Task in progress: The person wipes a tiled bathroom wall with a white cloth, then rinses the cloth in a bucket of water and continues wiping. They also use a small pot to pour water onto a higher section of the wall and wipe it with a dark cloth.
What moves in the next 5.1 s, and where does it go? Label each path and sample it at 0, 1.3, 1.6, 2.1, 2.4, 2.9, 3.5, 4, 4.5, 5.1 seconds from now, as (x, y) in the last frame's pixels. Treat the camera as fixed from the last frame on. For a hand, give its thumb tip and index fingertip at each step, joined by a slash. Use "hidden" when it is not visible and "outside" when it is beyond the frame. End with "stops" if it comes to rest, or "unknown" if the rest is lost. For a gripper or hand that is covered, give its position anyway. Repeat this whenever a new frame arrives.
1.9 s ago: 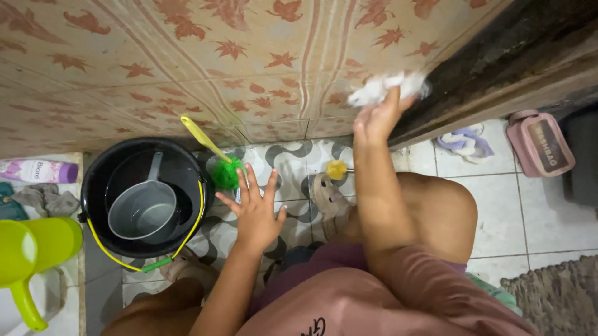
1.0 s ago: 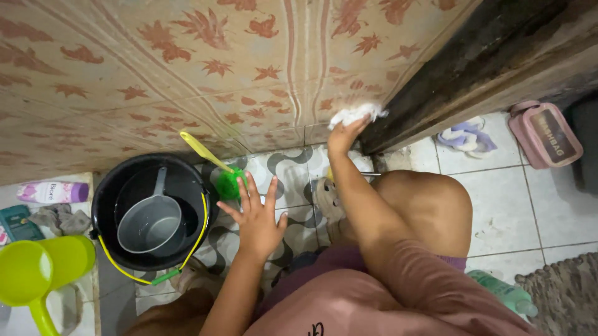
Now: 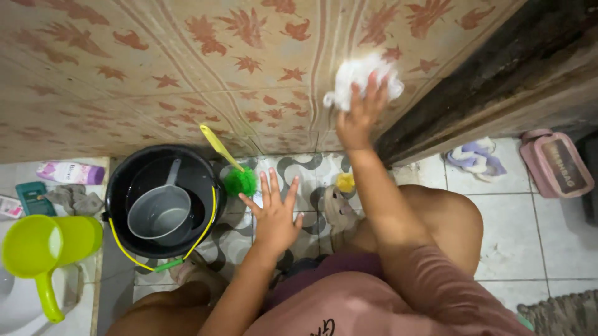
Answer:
white cloth: (364, 81) (292, 109) (288, 100) (271, 125) (256, 98) (248, 85) (224, 97) (186, 91) (160, 116) (120, 126)
green toilet brush with yellow handle: (229, 160) (229, 160) (229, 160) (229, 160) (229, 160) (229, 160) (224, 179) (228, 182) (230, 167) (231, 166)
left hand: (301, 216)/(295, 179) (275, 210)/(260, 173) (277, 204)/(265, 170) (264, 173)/(247, 135) (261, 177)/(239, 144) (262, 169)/(240, 139) (248, 184)/(232, 163) (249, 189)/(232, 168) (252, 177)/(239, 158) (235, 171)/(221, 157)
right hand: (347, 112)/(349, 91) (302, 122)/(289, 116) (299, 117)/(286, 106) (282, 131)/(266, 125) (266, 121)/(252, 110) (258, 112)/(241, 100) (240, 121)/(221, 111) (200, 120)/(183, 109) (189, 139)/(171, 131) (149, 135)/(130, 130)

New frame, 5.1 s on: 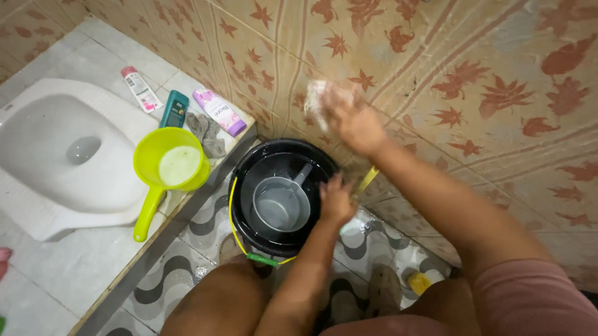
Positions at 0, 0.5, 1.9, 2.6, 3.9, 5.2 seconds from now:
white cloth: (325, 101) (316, 121) (318, 126) (434, 212) (350, 113) (326, 64)
left hand: (356, 199)/(352, 179) (319, 175)/(295, 149) (333, 167)/(307, 136) (450, 222)/(422, 182) (366, 114)/(334, 108) (341, 73)/(315, 62)
right hand: (339, 126)/(328, 110) (320, 138)/(308, 119) (331, 146)/(320, 135) (433, 230)/(459, 220) (412, 245)/(398, 218) (403, 249)/(394, 207)

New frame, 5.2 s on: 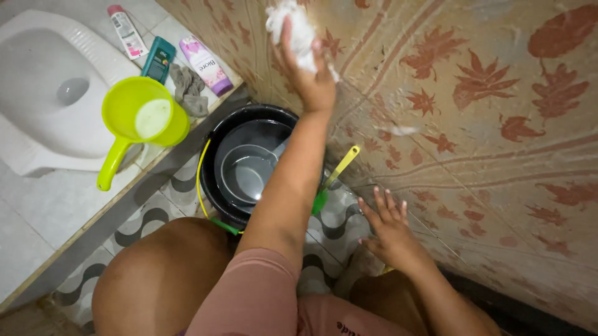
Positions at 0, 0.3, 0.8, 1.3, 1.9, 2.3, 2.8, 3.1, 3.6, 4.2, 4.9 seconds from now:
white cloth: (297, 35) (280, 67) (295, 101) (309, 111) (343, 121) (372, 135) (398, 143) (389, 154) (389, 154) (345, 125) (321, 81)
left hand: (312, 47)/(285, 32) (286, 58)/(269, 46) (290, 85)/(286, 80) (314, 100)/(293, 92) (355, 117)/(329, 107) (387, 150)/(365, 125) (405, 168)/(396, 137) (398, 168)/(379, 141) (401, 170)/(387, 137) (358, 137)/(340, 110) (338, 107)/(321, 78)
right hand: (363, 243)/(359, 199) (362, 245)/(357, 200) (363, 245)/(359, 200) (363, 244)/(362, 201) (366, 242)/(366, 199) (372, 240)/(381, 199) (379, 253)/(385, 217) (379, 257)/(381, 222) (375, 250)/(378, 216) (373, 251)/(373, 217) (368, 246)/(364, 215)

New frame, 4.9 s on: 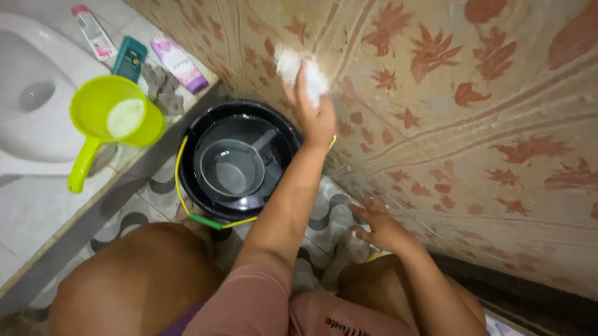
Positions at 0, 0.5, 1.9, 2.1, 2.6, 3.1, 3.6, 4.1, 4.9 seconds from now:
white cloth: (301, 75) (298, 69) (309, 80) (322, 114) (387, 200) (483, 151) (382, 188) (416, 137) (417, 222)
left hand: (319, 100)/(300, 72) (315, 97)/(295, 65) (325, 96)/(299, 75) (333, 120)/(311, 99) (381, 215)/(377, 162) (303, 231)/(316, 183) (294, 215)/(322, 188) (287, 221)/(309, 193) (292, 240)/(318, 215)
right hand: (356, 236)/(351, 206) (348, 237)/(344, 194) (350, 228)/(350, 188) (350, 226)/(351, 188) (368, 238)/(395, 198) (457, 177)/(506, 143) (374, 198)/(369, 177) (407, 173)/(405, 165) (414, 240)/(419, 233)

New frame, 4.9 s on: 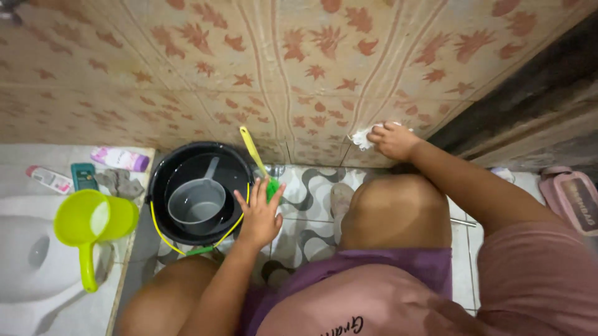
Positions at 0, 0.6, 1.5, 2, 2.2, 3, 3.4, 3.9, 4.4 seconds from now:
white cloth: (369, 136) (394, 135) (356, 52) (305, 96) outside outside (138, 77) (174, 121) (182, 131)
left hand: (280, 216)/(282, 185) (295, 207)/(300, 177) (232, 194)/(225, 167) (241, 203)/(235, 177) (236, 208)/(229, 184) (230, 200)/(221, 172) (225, 201)/(214, 173) (225, 201)/(213, 176) (224, 201)/(212, 178)
right hand: (377, 151)/(378, 143) (404, 143)/(391, 137) (376, 49)/(362, 38) (320, 126)/(300, 106) (285, 42)/(264, 14) (211, 35)/(170, 11) (179, 95)/(143, 92) (188, 133)/(171, 126) (199, 145)/(187, 141)

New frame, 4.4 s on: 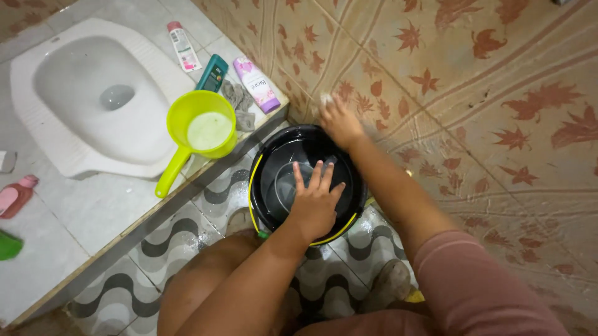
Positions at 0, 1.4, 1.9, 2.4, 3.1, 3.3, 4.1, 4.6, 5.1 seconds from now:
white cloth: (327, 101) (443, 207) (425, 213) (449, 228) (471, 223) (555, 171) (571, 49) (396, 6) (329, 10)
left hand: (334, 213)/(342, 184) (362, 240)/(385, 219) (363, 242)/(387, 223) (364, 245)/(390, 226) (363, 244)/(388, 225) (357, 241)/(381, 219) (327, 209)/(344, 181) (332, 208)/(347, 176) (324, 202)/(338, 172)
right hand: (328, 125)/(320, 111) (449, 223)/(442, 207) (423, 232)/(419, 220) (446, 246)/(445, 229) (472, 243)/(470, 224) (541, 211)/(555, 186) (510, 103)/(541, 60) (394, 46)/(382, 13) (336, 55)/(325, 33)

